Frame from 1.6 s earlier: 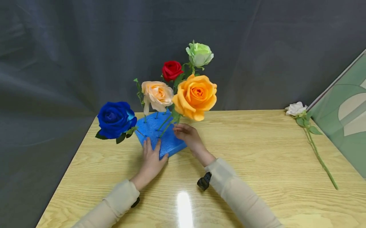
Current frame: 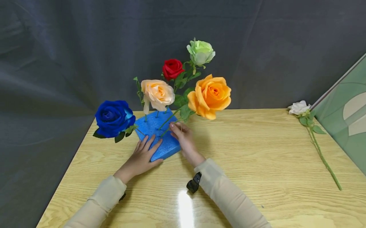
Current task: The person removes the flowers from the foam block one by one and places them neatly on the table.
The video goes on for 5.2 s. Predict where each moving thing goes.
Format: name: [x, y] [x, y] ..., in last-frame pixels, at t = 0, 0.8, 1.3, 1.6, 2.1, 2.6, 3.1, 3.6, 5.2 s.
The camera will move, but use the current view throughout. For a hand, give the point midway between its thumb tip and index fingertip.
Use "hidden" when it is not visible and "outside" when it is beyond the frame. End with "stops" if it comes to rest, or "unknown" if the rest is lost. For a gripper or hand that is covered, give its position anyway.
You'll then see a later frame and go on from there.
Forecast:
large orange rose: [210, 97] [224, 100] [235, 100] [257, 93] [272, 78] [279, 71] [267, 64] [259, 68] [289, 85]
right hand: [174, 125] [176, 123] [180, 123] [192, 116] [209, 111] [224, 112] [234, 114] [249, 121] [295, 134]

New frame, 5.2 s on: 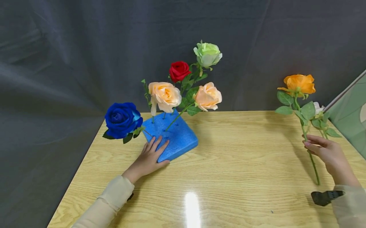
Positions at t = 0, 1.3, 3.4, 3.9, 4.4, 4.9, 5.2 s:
large orange rose: [299, 85] [295, 105] hidden [291, 112] stops
right hand: [307, 137] [322, 147] unknown

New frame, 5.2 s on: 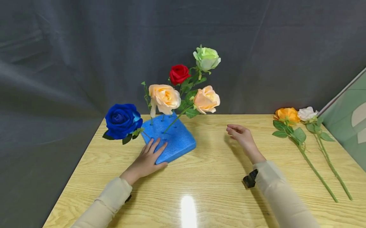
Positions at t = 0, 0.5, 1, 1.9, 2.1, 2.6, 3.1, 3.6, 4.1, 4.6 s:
small peach rose: [206, 101] [206, 101] [206, 101] [206, 101] [204, 103] [209, 112] [213, 109] [215, 105] [219, 101] [227, 89]
right hand: [233, 127] [214, 123] [198, 123] [181, 122] [179, 124] [179, 125] [182, 123] [185, 122] [189, 118] [202, 114]

